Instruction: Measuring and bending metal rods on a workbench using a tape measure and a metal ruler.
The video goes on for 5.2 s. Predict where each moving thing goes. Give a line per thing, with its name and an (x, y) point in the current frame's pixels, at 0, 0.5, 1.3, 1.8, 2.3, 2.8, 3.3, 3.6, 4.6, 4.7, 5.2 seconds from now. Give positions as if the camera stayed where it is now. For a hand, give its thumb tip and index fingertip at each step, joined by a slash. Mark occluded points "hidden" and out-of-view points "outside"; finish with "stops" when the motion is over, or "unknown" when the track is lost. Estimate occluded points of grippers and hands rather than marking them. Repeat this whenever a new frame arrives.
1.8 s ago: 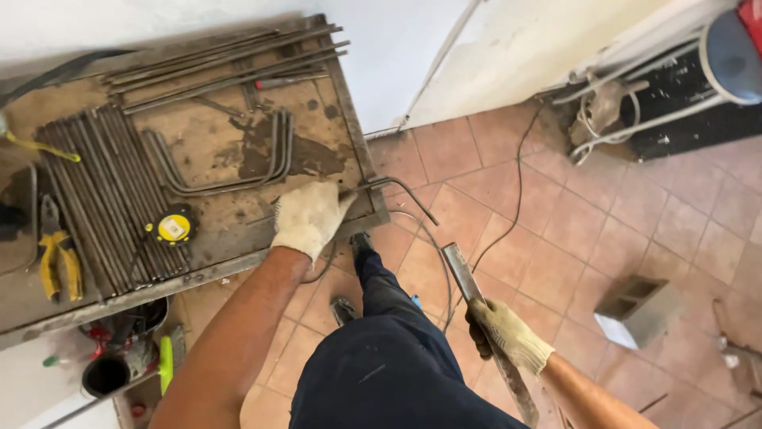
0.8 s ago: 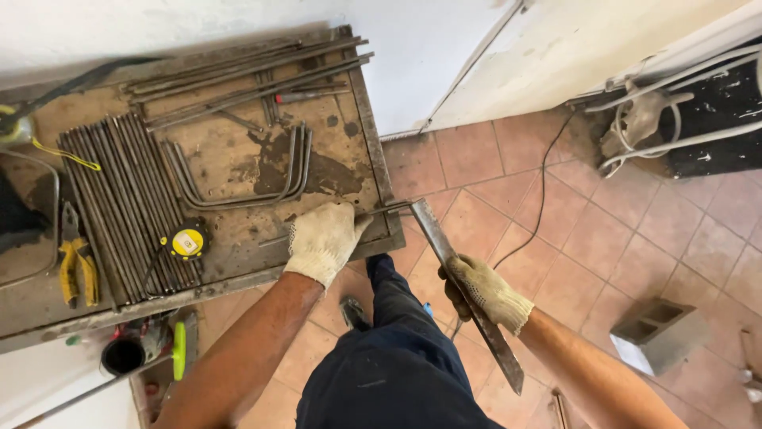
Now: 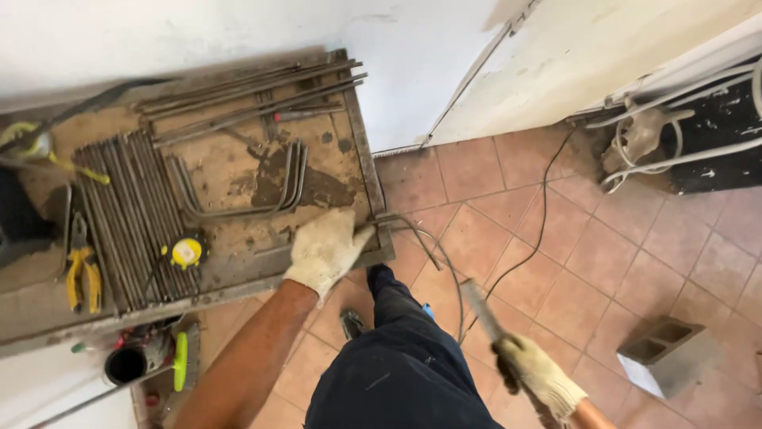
thin bent metal rod: (366, 224) (363, 232) (380, 223) (380, 221) (366, 214) (394, 157) (381, 224) (365, 228) stops
long rusty metal bar: (510, 355) (370, 156) (325, 148) stops
yellow and black tape measure: (187, 251) (187, 251) (187, 251) (187, 251) (187, 251) (187, 251) (187, 251) (187, 251) (187, 251) (187, 251) (232, 265)
left hand: (374, 228)/(350, 243) (372, 226)/(368, 237) (375, 228)/(363, 231) (375, 229)/(371, 228) (357, 211)/(362, 215) (348, 216)/(353, 185) (352, 232)/(358, 227) (320, 236)/(325, 235) (334, 241)/(325, 242) (326, 240)/(317, 240) (258, 275)/(236, 249)
right hand: (499, 342)/(492, 353) (348, 173)/(346, 153) (395, 229)/(403, 241) (397, 222)/(404, 234) (396, 203)/(384, 215) (325, 284)/(344, 263) (402, 224)/(403, 213) (422, 216)/(423, 207) (421, 213)/(424, 205) (421, 215)/(424, 205) (369, 262)/(367, 239)

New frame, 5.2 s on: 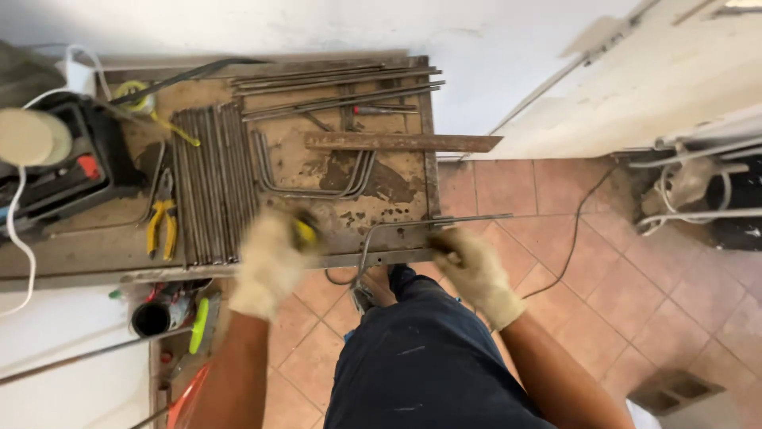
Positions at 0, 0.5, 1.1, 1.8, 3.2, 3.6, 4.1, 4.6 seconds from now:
yellow and black tape measure: (301, 232) (423, 282) (358, 234) (361, 229) (375, 217) stops
left hand: (329, 246)/(310, 219) (442, 299)/(443, 250) (383, 236)/(365, 235) (382, 230)/(371, 235) (399, 218)/(383, 225) (390, 219)/(377, 228) (388, 214)/(377, 225) (389, 213)/(377, 220)
right hand: (429, 255)/(430, 234) (455, 279)/(452, 264) (508, 221)/(508, 221) (511, 220)/(508, 212) (519, 216)/(514, 207) (514, 213)/(512, 208) stops

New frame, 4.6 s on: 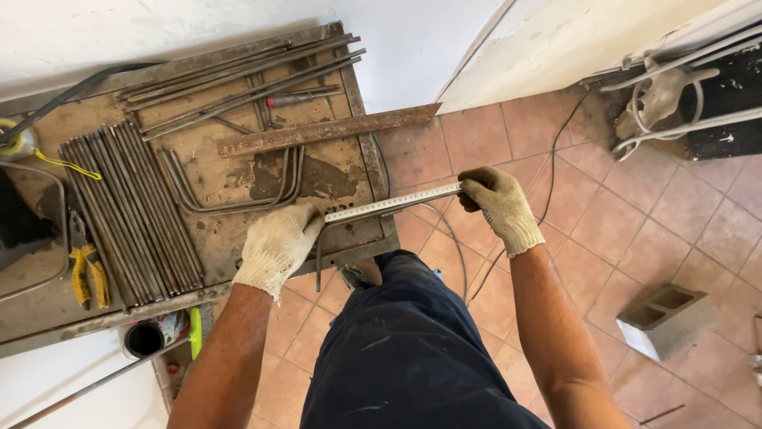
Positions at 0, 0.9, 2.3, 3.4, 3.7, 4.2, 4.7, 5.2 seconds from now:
long rusty metal bar: (327, 130) (327, 130) (397, 157) (421, 225) (423, 205) (420, 211) (420, 207) (482, 204)
yellow and black tape measure: (304, 224) (310, 222) (187, 263) stops
left hand: (322, 218)/(315, 226) (329, 216)/(324, 222) (325, 226)/(321, 244) (336, 227)/(323, 246) (336, 227)/(321, 245) (334, 227)/(323, 247) (338, 223)/(323, 238) (339, 222)/(324, 244)
right hand: (461, 182)/(460, 178) (470, 178)/(470, 166) (415, 205)/(423, 157) (430, 257)/(432, 216) (431, 257)/(439, 209) (435, 256)/(438, 213) (432, 256)/(435, 212) (477, 239)/(476, 226)

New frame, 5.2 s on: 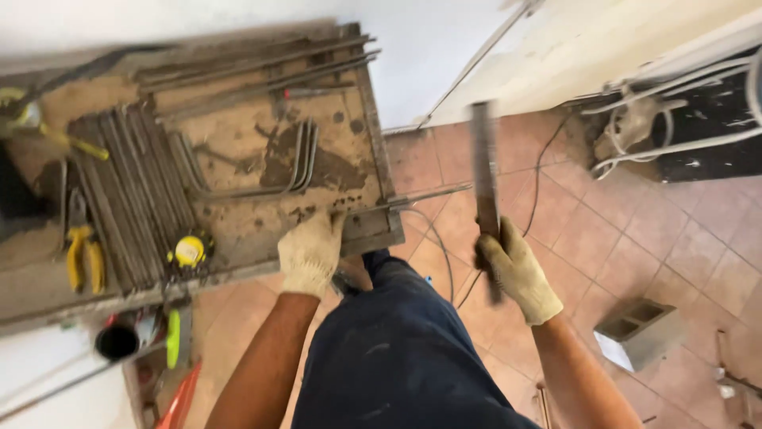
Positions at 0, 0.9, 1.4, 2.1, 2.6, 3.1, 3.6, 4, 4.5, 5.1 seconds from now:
long rusty metal bar: (487, 203) (539, 215) (499, 197) (504, 198) (500, 203) (499, 222) (482, 260) (484, 268) (450, 303) (481, 372)
left hand: (348, 213)/(330, 235) (345, 213)/(330, 230) (345, 216)/(329, 234) (341, 281)/(349, 257) (352, 270)/(339, 269) (342, 279)/(334, 276) (338, 285)/(334, 270) (344, 289)/(339, 275) (349, 287)/(339, 273) (340, 284)/(359, 256)
right hand: (479, 236)/(479, 225) (547, 231)/(553, 212) (488, 209)/(502, 189) (485, 207)/(507, 193) (482, 208)/(505, 193) (476, 226)/(504, 217) (465, 258)/(481, 263) (465, 256)/(471, 276) (434, 279)/(437, 302) (473, 362)/(473, 383)

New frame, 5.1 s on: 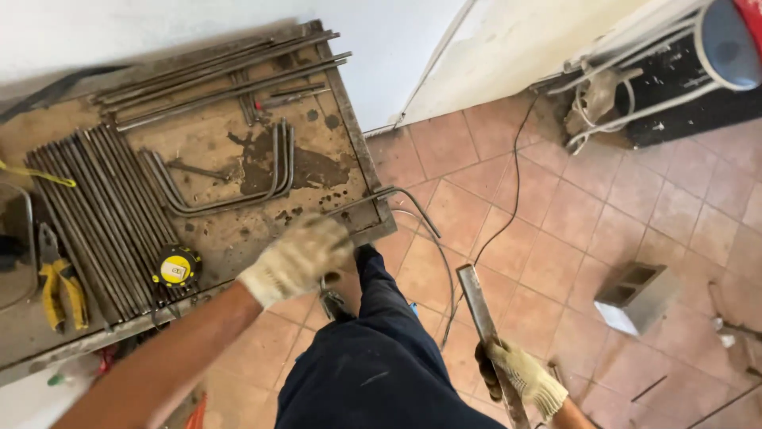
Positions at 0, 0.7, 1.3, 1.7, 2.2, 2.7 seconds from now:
thin bent metal rod: (363, 200) (361, 197) (381, 188) (366, 196) (302, 190) (269, 222)
long rusty metal bar: (493, 348) (377, 140) (300, 108) (294, 108) stops
left hand: (337, 281)/(351, 249) (341, 262)/(332, 228) (339, 192)/(334, 211) (333, 176)/(332, 200) (206, 160)/(212, 164) (177, 210)/(174, 195)
right hand: (484, 338)/(487, 360) (384, 155)/(387, 126) (335, 116)/(331, 105) (404, 161)/(388, 173) (330, 138)/(327, 135) (290, 191)/(294, 183)

